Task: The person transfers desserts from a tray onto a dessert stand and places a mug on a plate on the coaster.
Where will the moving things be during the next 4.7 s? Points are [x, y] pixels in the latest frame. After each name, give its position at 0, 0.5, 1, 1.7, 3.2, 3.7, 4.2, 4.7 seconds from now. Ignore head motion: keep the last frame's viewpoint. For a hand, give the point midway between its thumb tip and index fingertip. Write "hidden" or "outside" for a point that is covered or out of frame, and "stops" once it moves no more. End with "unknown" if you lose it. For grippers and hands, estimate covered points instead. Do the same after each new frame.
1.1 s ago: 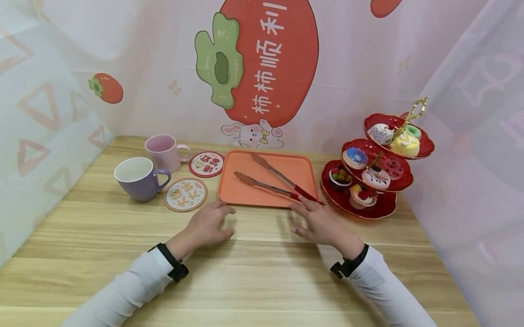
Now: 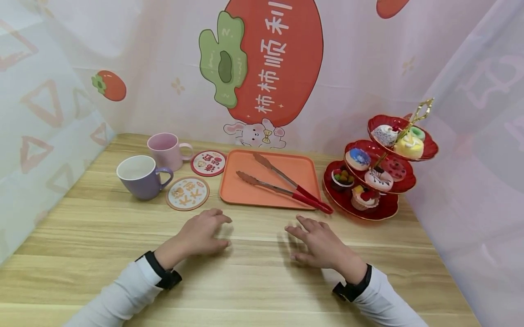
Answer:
orange-rimmed round coaster: [188, 193] [188, 193] [191, 193] [191, 193] [199, 197] [227, 212] [255, 239] [263, 243]
left hand: [225, 233] [191, 202] [173, 202] [171, 201] [183, 191] [216, 204] [245, 226] [246, 230]
right hand: [285, 243] [283, 246] [282, 247] [283, 249] [279, 243] [270, 239] [271, 223] [269, 232]

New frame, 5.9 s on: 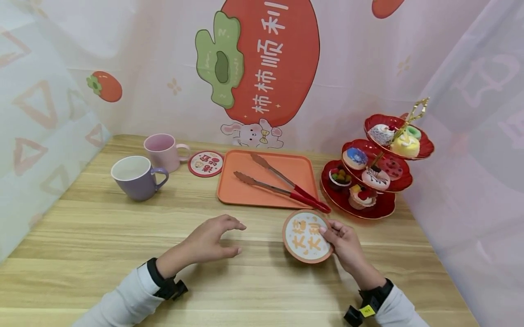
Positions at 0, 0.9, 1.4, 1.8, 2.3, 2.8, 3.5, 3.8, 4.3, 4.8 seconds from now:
orange-rimmed round coaster: [308, 236] [379, 236] [398, 242] [395, 245] [396, 245] [400, 243] stops
left hand: [238, 240] [230, 249] stops
right hand: [316, 226] [388, 229] [413, 238] [411, 243] [408, 241] [369, 235] [317, 242] [298, 245] [291, 247] [290, 250]

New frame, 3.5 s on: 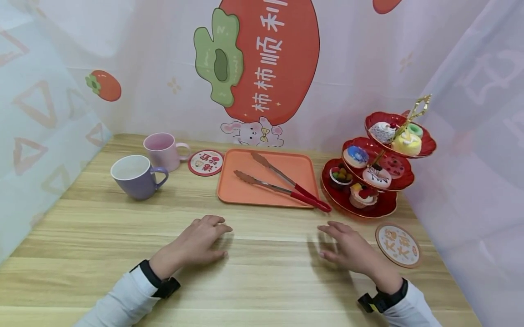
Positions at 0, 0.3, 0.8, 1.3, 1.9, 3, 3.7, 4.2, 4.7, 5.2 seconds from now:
purple mug: [135, 178] [135, 178] [135, 178] [135, 178] [136, 173] [135, 176] [142, 179] [170, 183] [197, 194] [220, 206]
left hand: [225, 243] [225, 242] [222, 235] [184, 185] [132, 167] [126, 173] [135, 176] [164, 183] [191, 195] [216, 208]
right hand: [316, 241] [298, 244] [291, 247] stops

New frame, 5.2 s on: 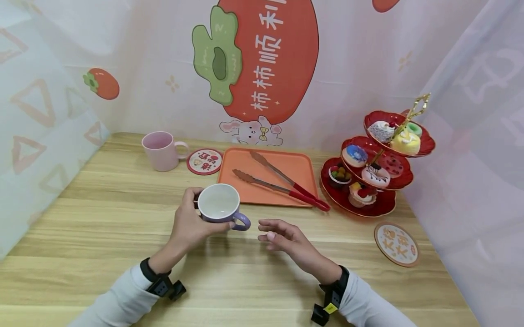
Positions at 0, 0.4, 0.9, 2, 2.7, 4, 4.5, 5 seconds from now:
purple mug: [219, 205] [233, 214] [236, 217] [269, 222] [307, 221] [382, 225] [402, 230] [408, 231]
left hand: [214, 208] [227, 217] [231, 220] [237, 236] [232, 251] [232, 259] stops
right hand: [260, 228] [250, 234] [254, 239] [288, 242] [325, 244] [394, 253] [414, 255] [417, 254]

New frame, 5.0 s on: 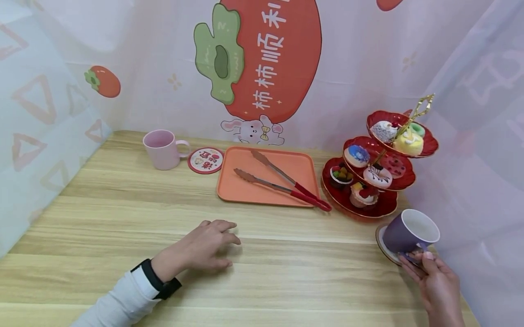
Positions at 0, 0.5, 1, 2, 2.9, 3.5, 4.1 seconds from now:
right hand: [419, 255] [418, 257] [418, 251] [330, 243] [290, 242] [277, 243] [262, 250]

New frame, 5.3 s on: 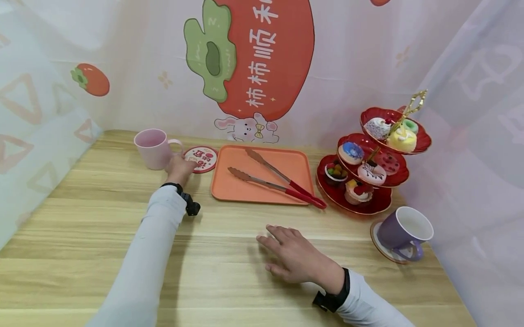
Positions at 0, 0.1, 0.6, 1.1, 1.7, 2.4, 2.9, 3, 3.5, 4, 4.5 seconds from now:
red-rimmed round coaster: [200, 159] [200, 159] [199, 160] [198, 161] [197, 162] [194, 165] [209, 175] [213, 178] [233, 195] [251, 217] [263, 229]
left hand: [185, 158] [185, 157] [181, 160] [179, 163] [179, 165] [171, 168] [185, 177] [189, 178] [208, 191] [228, 208] [240, 222]

